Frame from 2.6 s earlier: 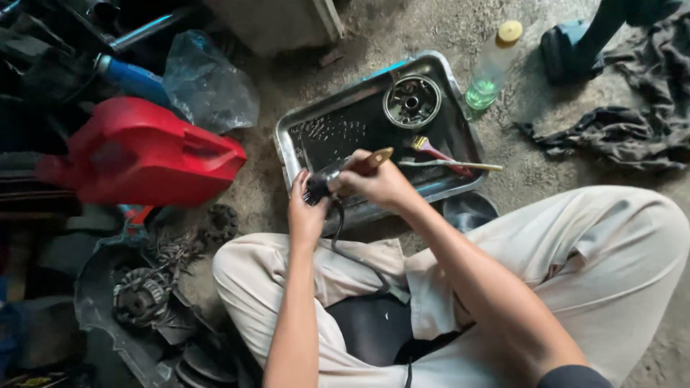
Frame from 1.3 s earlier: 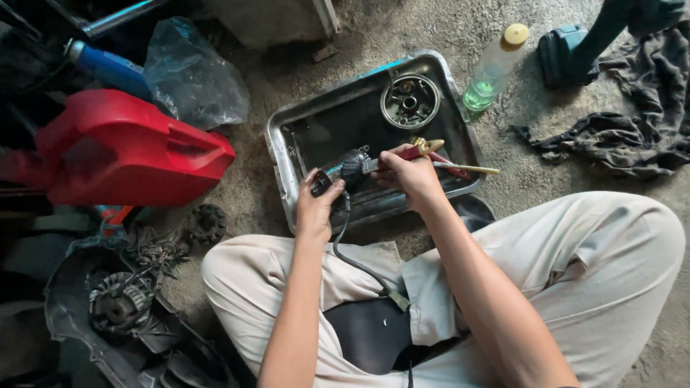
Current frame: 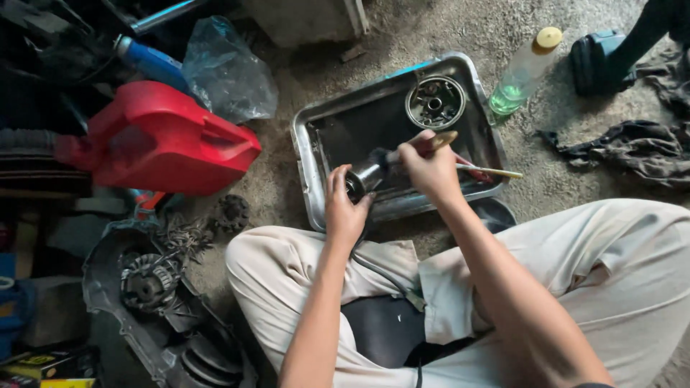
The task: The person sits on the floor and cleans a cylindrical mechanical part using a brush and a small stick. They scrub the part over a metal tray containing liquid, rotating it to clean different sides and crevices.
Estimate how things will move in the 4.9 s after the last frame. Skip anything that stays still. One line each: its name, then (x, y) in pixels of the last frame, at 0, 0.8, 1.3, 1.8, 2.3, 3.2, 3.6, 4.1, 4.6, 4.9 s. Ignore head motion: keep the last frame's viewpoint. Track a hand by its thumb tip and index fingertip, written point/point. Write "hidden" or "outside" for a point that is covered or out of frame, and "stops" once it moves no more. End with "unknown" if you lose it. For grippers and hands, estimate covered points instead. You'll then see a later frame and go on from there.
cylindrical starter motor with cable: (364, 178) (354, 180) (354, 179) (362, 185) (354, 177) (368, 167) (370, 164) (366, 166) (355, 167) (354, 163)
red paintbrush with yellow handle tip: (418, 150) (396, 177) (411, 150) (416, 143) (404, 154) (431, 138) (428, 132) (426, 140) (411, 161) (419, 141)
left hand: (368, 196)/(344, 167) (362, 198)/(346, 166) (363, 201)/(341, 161) (361, 206)/(355, 169) (362, 195)/(335, 165) (374, 186)/(354, 156) (375, 194)/(353, 165) (370, 189)/(346, 162) (366, 183)/(337, 158) (365, 182)/(333, 158)
right hand: (393, 154)/(394, 159) (388, 158)/(391, 162) (385, 159)/(388, 161) (391, 147)/(394, 150) (387, 151)/(391, 153) (407, 143)/(409, 146) (401, 153)/(403, 156) (398, 145)/(401, 151) (393, 147)/(396, 151) (386, 150)/(389, 153)

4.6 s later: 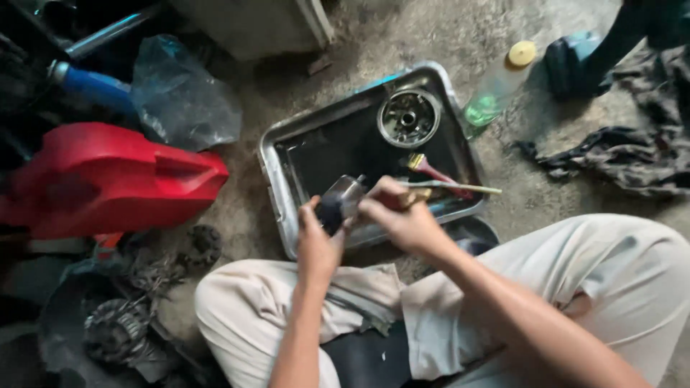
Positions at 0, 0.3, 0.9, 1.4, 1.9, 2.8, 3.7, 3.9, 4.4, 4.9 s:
cylindrical starter motor with cable: (339, 203) (338, 199) (330, 200) (315, 186) (328, 200) (340, 207) (343, 200) (346, 201) (345, 197) (348, 204)
red paintbrush with yellow handle tip: (394, 199) (400, 178) (417, 157) (394, 180) (372, 195) (370, 211) (399, 174) (398, 157) (394, 173) (401, 177)
left hand: (351, 218)/(320, 195) (350, 217)/(316, 195) (346, 211)/(308, 192) (295, 210)/(316, 195) (351, 227)/(328, 193) (367, 229)/(358, 206) (364, 211)/(333, 181) (366, 216)/(337, 182) stops
right hand: (374, 186)/(378, 190) (367, 190)/(371, 191) (397, 154)/(399, 159) (371, 182)/(360, 177) (357, 200)/(346, 174) (366, 213)/(347, 190) (384, 184)/(379, 169) (390, 156)/(387, 152) (372, 178)/(375, 171) (373, 180)/(379, 172)

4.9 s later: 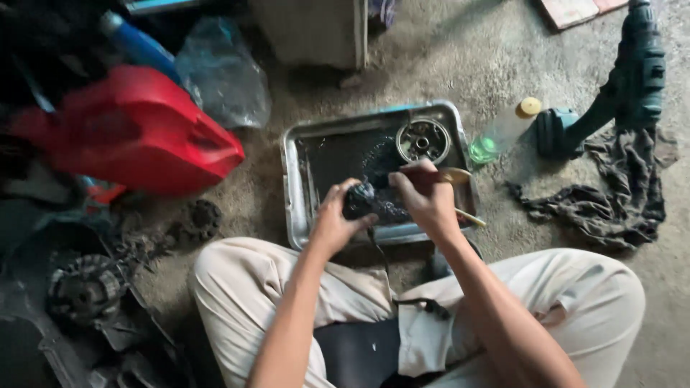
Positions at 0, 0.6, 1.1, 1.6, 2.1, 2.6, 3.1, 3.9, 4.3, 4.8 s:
cylindrical starter motor with cable: (359, 199) (356, 186) (353, 186) (358, 185) (368, 182) (367, 190) (363, 192) (369, 193) stops
red paintbrush with yellow handle tip: (423, 178) (407, 231) stops
white and yellow toothbrush: (461, 213) (436, 193) (430, 187) (388, 211) (391, 192) (395, 207) (395, 225) (405, 205) (403, 210) (403, 199)
left hand: (375, 210)/(355, 174) (372, 205)/(352, 168) (368, 205)/(347, 169) (374, 203)/(354, 166) (382, 204)/(364, 167) stops
right hand: (392, 178)/(398, 173) (443, 233)/(418, 211) (441, 192)/(451, 186) (402, 236)/(400, 208) (390, 223)/(394, 201) (393, 235)/(395, 213) (397, 246)/(399, 223) (414, 237)/(409, 209) (415, 232)/(408, 210) (416, 217)/(406, 198)

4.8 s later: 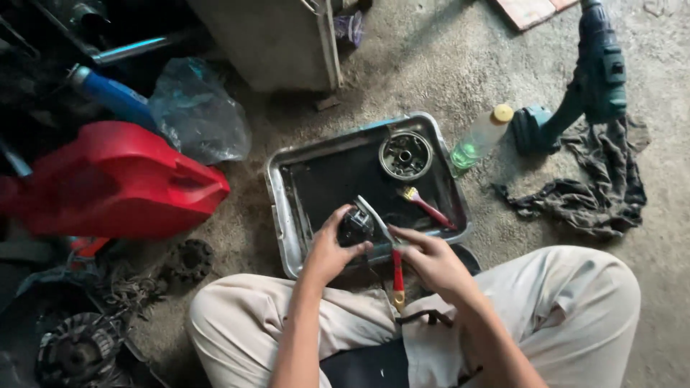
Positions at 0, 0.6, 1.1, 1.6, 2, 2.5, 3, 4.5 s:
white and yellow toothbrush: (387, 233) (387, 208) (373, 214) (381, 214) (351, 257) (351, 255) (384, 264) (384, 242)
right hand: (402, 249)/(390, 229) (410, 220)/(391, 212) (396, 224)/(379, 214) (398, 220)/(378, 209) (359, 293)/(351, 254) (364, 292)/(357, 259) (400, 297)/(385, 262) (408, 259)/(395, 243)

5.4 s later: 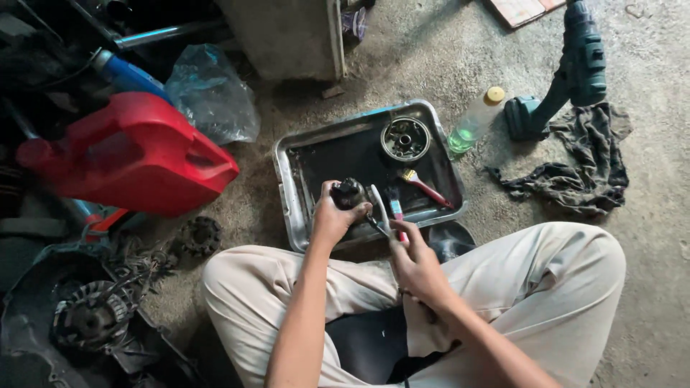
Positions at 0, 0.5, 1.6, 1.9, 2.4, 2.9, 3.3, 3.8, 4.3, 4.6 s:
cylindrical starter motor with cable: (347, 195) (351, 199) (350, 195) (346, 196) (354, 196) (358, 198) (353, 203) (358, 201) (356, 198) (360, 205)
white and yellow toothbrush: (385, 222) (365, 229) (373, 228) (375, 220) (365, 225) (370, 210) (362, 228) (358, 239) (360, 228) (361, 232)
right hand: (389, 242)/(388, 222) (363, 235)/(362, 226) (372, 239)/(376, 223) (376, 241)/(379, 225) (369, 247)/(373, 225) (368, 231)/(372, 216) (364, 241)/(370, 224) (360, 246)/(366, 233) (357, 245)/(362, 233) (364, 240)/(367, 229)

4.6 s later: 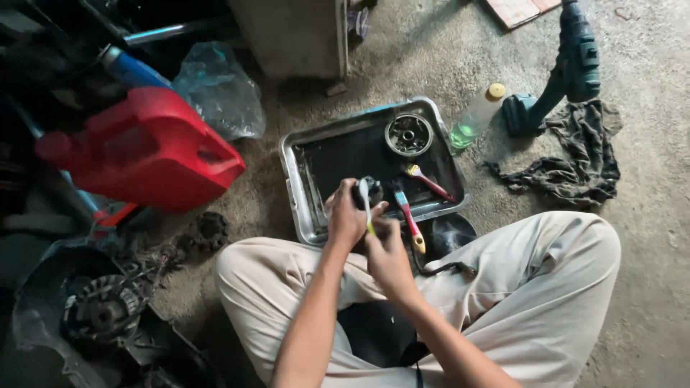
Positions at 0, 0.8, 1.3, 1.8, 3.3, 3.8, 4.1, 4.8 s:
cylindrical starter motor with cable: (367, 193) (356, 180) (355, 176) (356, 180) (363, 181) (366, 175) stops
white and yellow toothbrush: (369, 218) (398, 222) (382, 184) (382, 179) (386, 167) (387, 170) stops
left hand: (379, 199)/(354, 178) (363, 196)/(354, 163) (365, 191)/(345, 162) (370, 194)/(348, 164) (374, 196)/(343, 152) (377, 197)/(350, 153) (378, 195)/(353, 153) (378, 192)/(358, 156)
right hand: (372, 225)/(374, 215) (410, 242)/(412, 240) (389, 194)/(387, 183) (397, 196)/(388, 177) (396, 172)/(389, 167) (407, 186)/(394, 178) (407, 191)/(397, 180) (403, 189)/(397, 170)

